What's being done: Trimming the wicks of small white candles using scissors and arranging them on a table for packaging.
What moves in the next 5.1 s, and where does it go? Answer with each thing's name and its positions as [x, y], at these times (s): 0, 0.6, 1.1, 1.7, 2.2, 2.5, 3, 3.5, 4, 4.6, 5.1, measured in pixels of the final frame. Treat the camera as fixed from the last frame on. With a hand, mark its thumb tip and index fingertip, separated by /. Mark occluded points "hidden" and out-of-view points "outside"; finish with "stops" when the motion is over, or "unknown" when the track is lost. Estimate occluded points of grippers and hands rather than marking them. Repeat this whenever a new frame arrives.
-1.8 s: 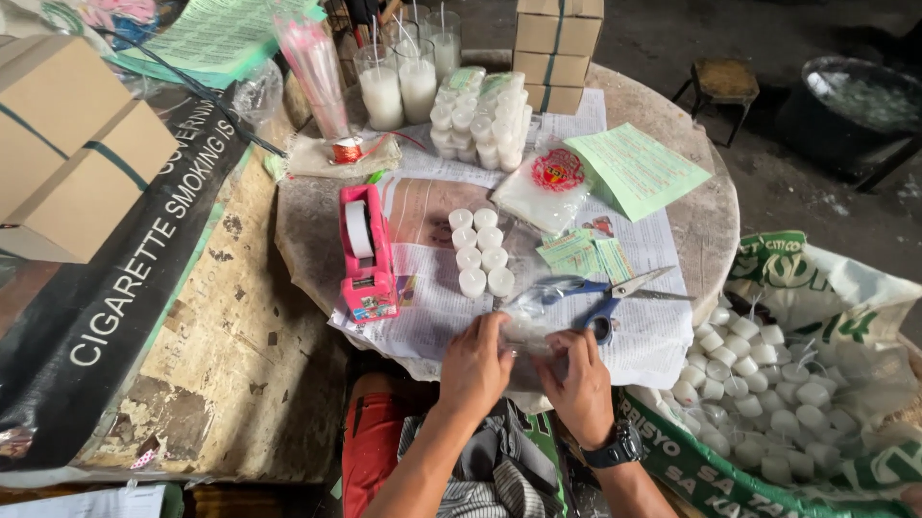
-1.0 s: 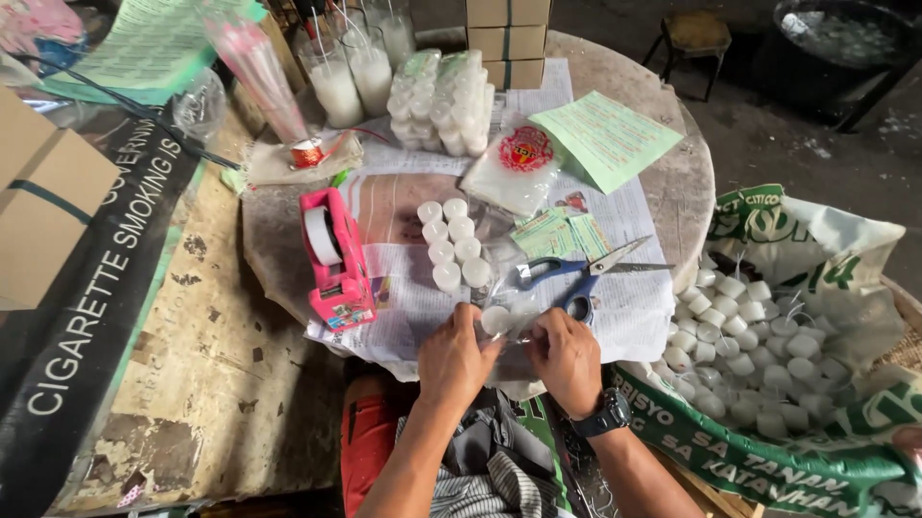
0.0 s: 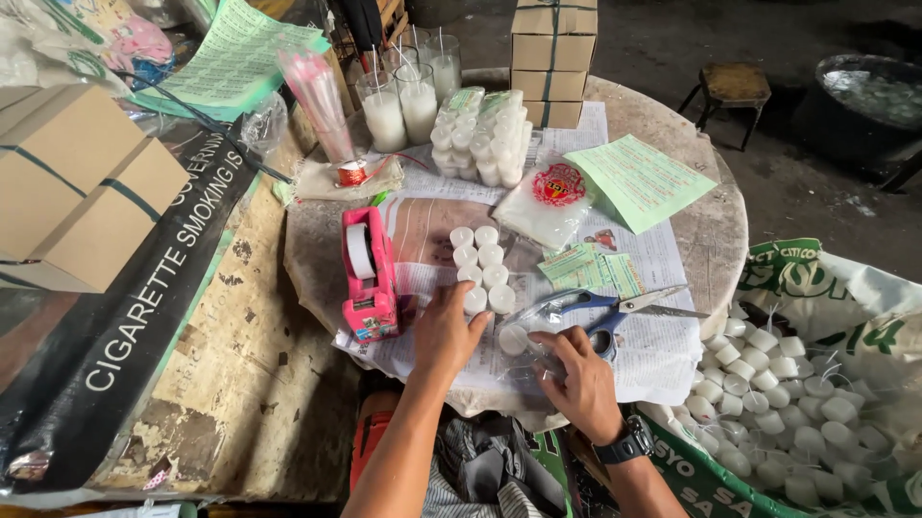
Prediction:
small white candle: [513, 338] [509, 336] [506, 335] [514, 333] [517, 330] [516, 328] [510, 328] [529, 317] [529, 316] [499, 319] [508, 313]
small white candle: [474, 299] [532, 390] [518, 364] [520, 359] [521, 355] [519, 350] [515, 343] [511, 335] [513, 336] [497, 345] [504, 339]
small white candle: [501, 298] [501, 298] [501, 298] [501, 298] [502, 295] [531, 375] [519, 376] [522, 365] [523, 363] [523, 356] [530, 347]
left hand: [488, 315]/[472, 288] [540, 403]/[528, 374] [499, 380]/[503, 364] [500, 361]/[503, 358] [503, 312]/[507, 282] [535, 396]/[530, 359] [532, 400]/[515, 364] [516, 389]/[511, 360] [498, 355]/[494, 335] [490, 366]/[477, 364] [485, 352]/[483, 341]
right hand: [538, 366]/[536, 340] [543, 353]/[524, 340] [518, 379]/[521, 349] [522, 379]/[539, 365] [532, 373]/[540, 362] [540, 367]/[534, 357] [544, 362]/[525, 350] [544, 368]/[527, 354] [525, 378]/[532, 353] [520, 386]/[542, 365] [543, 373]/[544, 356]

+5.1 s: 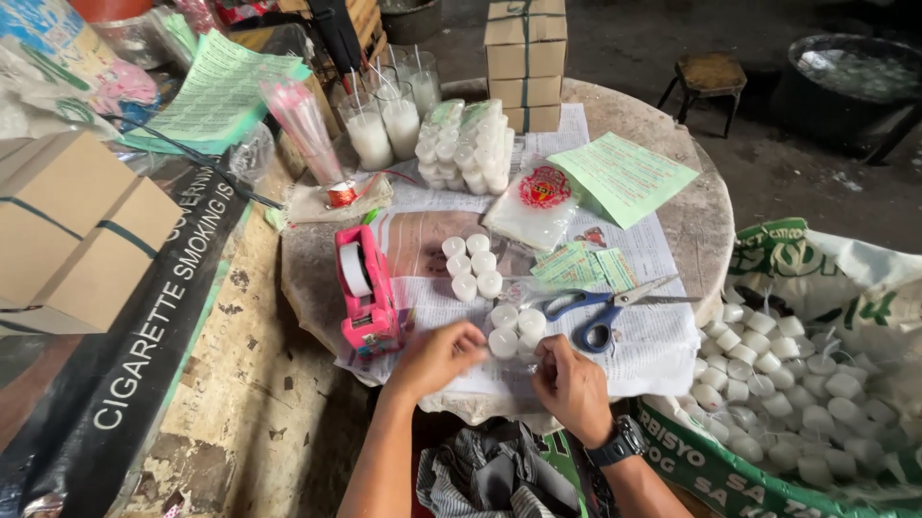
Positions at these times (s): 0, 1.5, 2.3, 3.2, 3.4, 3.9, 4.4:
small white candle: [504, 317] [496, 317] [496, 304] [506, 299] [507, 297] [498, 298] [505, 289]
small white candle: [532, 322] [523, 322] [521, 312] [525, 320] [523, 317] [521, 309] [528, 303]
small white candle: [503, 342] [493, 340] [491, 327] [497, 318] [496, 316] [498, 321] [503, 315]
small white candle: [529, 348] [519, 344] [517, 335] [526, 346] [525, 344] [529, 332] [530, 327]
small white candle: [464, 286] [501, 369] [496, 354] [501, 342] [498, 340] [503, 347] [499, 341]
small white candle: [490, 283] [490, 283] [490, 283] [490, 283] [490, 283] [490, 283] [469, 293]
left hand: [485, 356]/[482, 346] [483, 366]/[481, 365] [493, 375]/[473, 365] [489, 375]/[483, 378] [510, 383]/[482, 363] [494, 336]/[476, 339] [475, 305]/[460, 289]
right hand: [544, 372]/[543, 356] [512, 390]/[518, 360] [509, 372]/[526, 345] [511, 360]/[538, 343] [530, 370]/[532, 334] [546, 355]/[552, 334] [542, 353]/[544, 347]

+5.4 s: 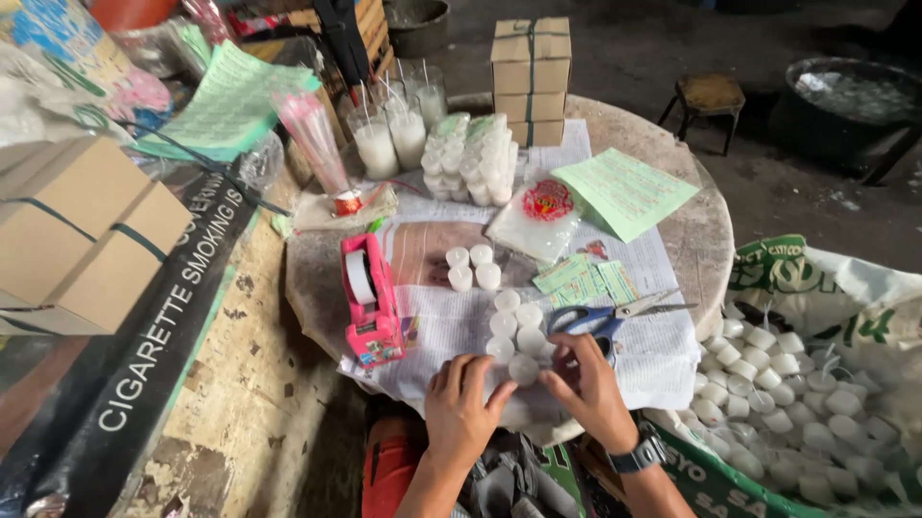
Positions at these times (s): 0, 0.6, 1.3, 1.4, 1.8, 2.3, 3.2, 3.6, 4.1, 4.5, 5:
small white candle: [529, 315] [529, 315] [539, 296] [541, 295] [539, 298] [531, 301] [533, 304] [532, 304] [528, 299] stops
small white candle: [530, 340] [529, 338] [534, 318] [537, 316] [534, 320] [527, 324] [530, 325] [529, 327] [527, 322] stops
small white candle: [524, 368] [521, 356] [558, 312] [567, 313] [541, 333] [521, 333] [527, 343] [526, 347] [524, 345] [533, 342] [536, 332]
small white candle: [461, 278] [461, 278] [461, 278] [461, 278] [461, 278] [464, 282] [526, 380] [526, 384] [528, 372] stops
left hand: [517, 380]/[492, 363] [502, 376]/[485, 370] [516, 351]/[487, 364] [516, 351]/[489, 370] [507, 392]/[497, 364] [472, 292]/[456, 272] [532, 396]/[517, 384] [503, 385]/[487, 380] [516, 387]/[498, 384] [487, 392]/[479, 379] [502, 283]/[485, 265]
right hand: [543, 372]/[547, 341] [519, 383]/[549, 366] [535, 367]/[556, 369] [538, 359]/[555, 370] [539, 380]/[552, 379] [531, 390]/[550, 382] [552, 387]/[548, 361] [531, 407]/[549, 376] [536, 393]/[548, 382] [540, 390]/[552, 380] [517, 393]/[548, 359]

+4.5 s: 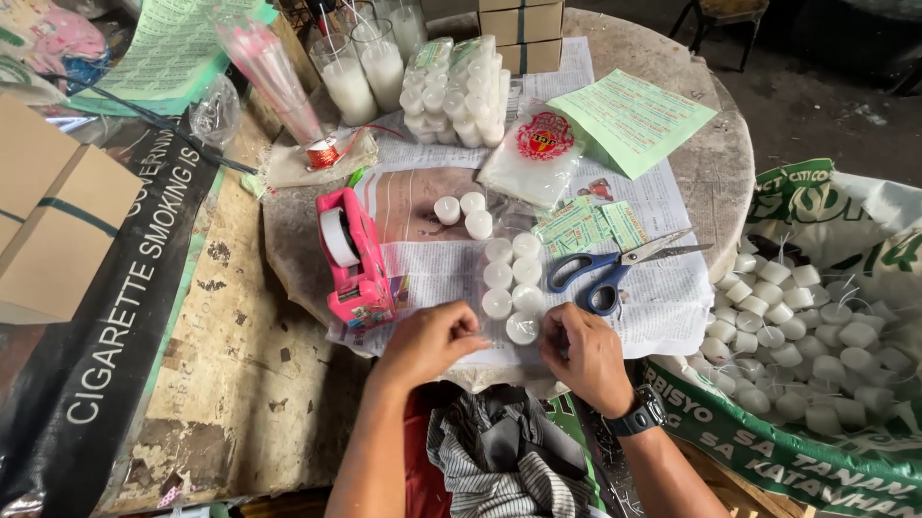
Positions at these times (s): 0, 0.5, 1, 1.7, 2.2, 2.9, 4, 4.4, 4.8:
small white candle: [521, 328] [519, 325] [529, 324] [526, 325] [525, 321] [532, 322] [533, 315] stops
small white candle: [478, 224] [483, 219] [530, 375] [499, 338] [495, 331] [502, 328] [502, 322] stops
left hand: [482, 349]/[473, 336] [495, 229]/[476, 210] [537, 396]/[527, 361] [494, 349]/[486, 335] [470, 327]/[468, 331] [498, 358]/[476, 334] [491, 344]/[473, 346] [494, 340]/[479, 351] [510, 344]/[474, 338]
right hand: [540, 342]/[552, 332] [514, 349]/[547, 311] [529, 344]/[541, 310] [520, 349]/[539, 307] [500, 347]/[503, 339] [525, 354]/[552, 321] [531, 338]/[554, 341] [537, 338]/[550, 353] [533, 345]/[557, 328]

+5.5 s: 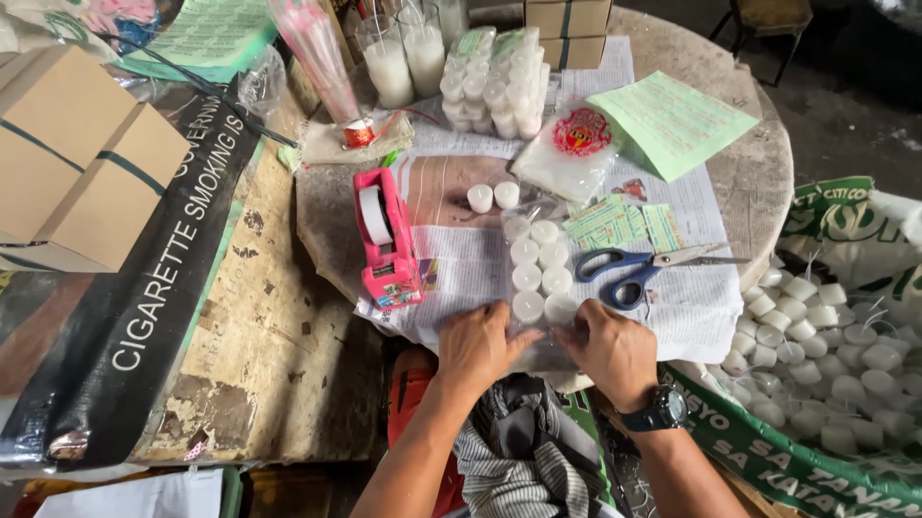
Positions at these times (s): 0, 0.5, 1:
left hand: [532, 337]/[501, 334] [528, 343]/[512, 331] [495, 208]/[489, 174]

